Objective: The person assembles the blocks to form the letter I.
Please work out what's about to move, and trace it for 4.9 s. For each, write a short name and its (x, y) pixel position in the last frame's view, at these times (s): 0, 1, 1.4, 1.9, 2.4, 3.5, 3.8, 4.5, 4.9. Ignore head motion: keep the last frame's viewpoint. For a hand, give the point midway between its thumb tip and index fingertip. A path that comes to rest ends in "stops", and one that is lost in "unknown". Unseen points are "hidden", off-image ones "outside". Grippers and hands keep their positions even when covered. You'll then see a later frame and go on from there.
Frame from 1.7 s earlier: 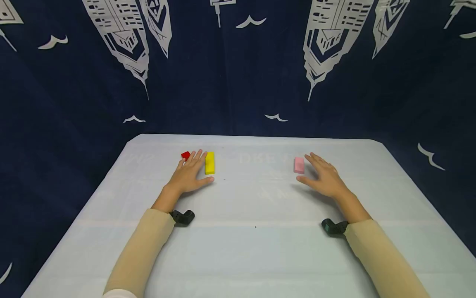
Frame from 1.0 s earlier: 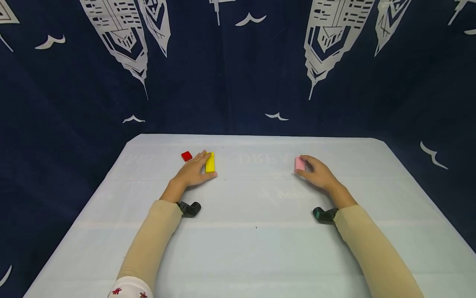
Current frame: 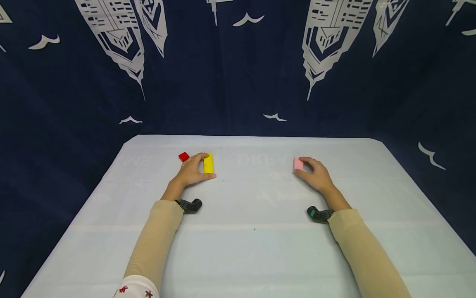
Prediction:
long yellow block: (208, 164) (214, 164) (219, 165) (228, 170) (234, 173) (244, 181) (245, 183) (246, 186) (245, 187)
left hand: (217, 165) (223, 166) (227, 166) (236, 172) (243, 175) (252, 184) (253, 185) stops

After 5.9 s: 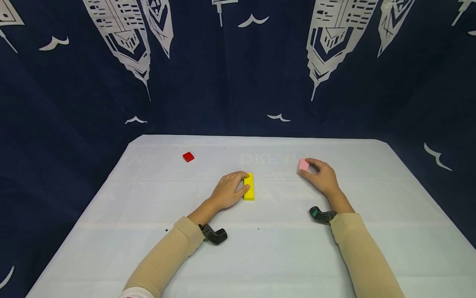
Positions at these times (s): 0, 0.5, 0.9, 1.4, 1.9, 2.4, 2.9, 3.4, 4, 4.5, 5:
pink rectangular block: (303, 166) (305, 166) (303, 166) (302, 168) (298, 173) (292, 175) (286, 181) (278, 184) (268, 190) (259, 197) (253, 203)
right hand: (309, 165) (310, 165) (309, 166) (307, 169) (304, 173) (297, 176) (290, 181) (283, 186) (272, 192) (263, 199) (257, 205)

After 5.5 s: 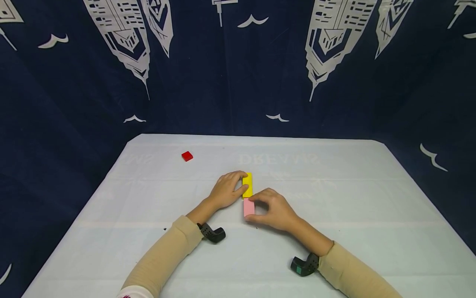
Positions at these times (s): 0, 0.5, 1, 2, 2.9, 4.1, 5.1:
right hand: (252, 209) (252, 214) (251, 214) (250, 210) (252, 205) (253, 190) (253, 191)

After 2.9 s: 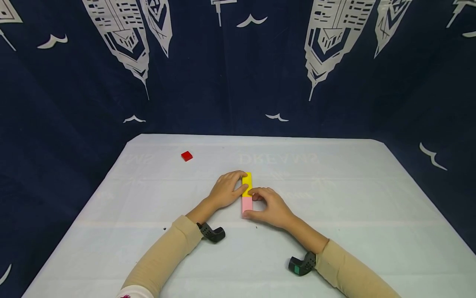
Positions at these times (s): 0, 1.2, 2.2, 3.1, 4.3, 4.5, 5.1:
left hand: (252, 180) (252, 180) (252, 180) (252, 180) (227, 161) (222, 159) (205, 152)
right hand: (251, 204) (253, 189) stops

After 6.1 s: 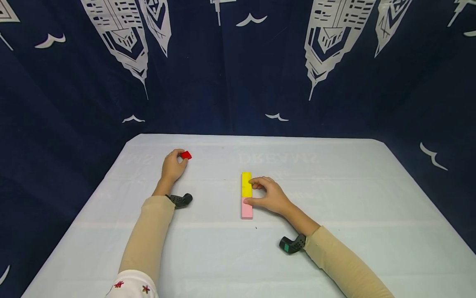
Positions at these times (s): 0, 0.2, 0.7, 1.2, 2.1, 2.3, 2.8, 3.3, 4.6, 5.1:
small red square block: (186, 155) (186, 155) (186, 155) (185, 155) (200, 153) (204, 152) (217, 153) (227, 156) (241, 163) (244, 165)

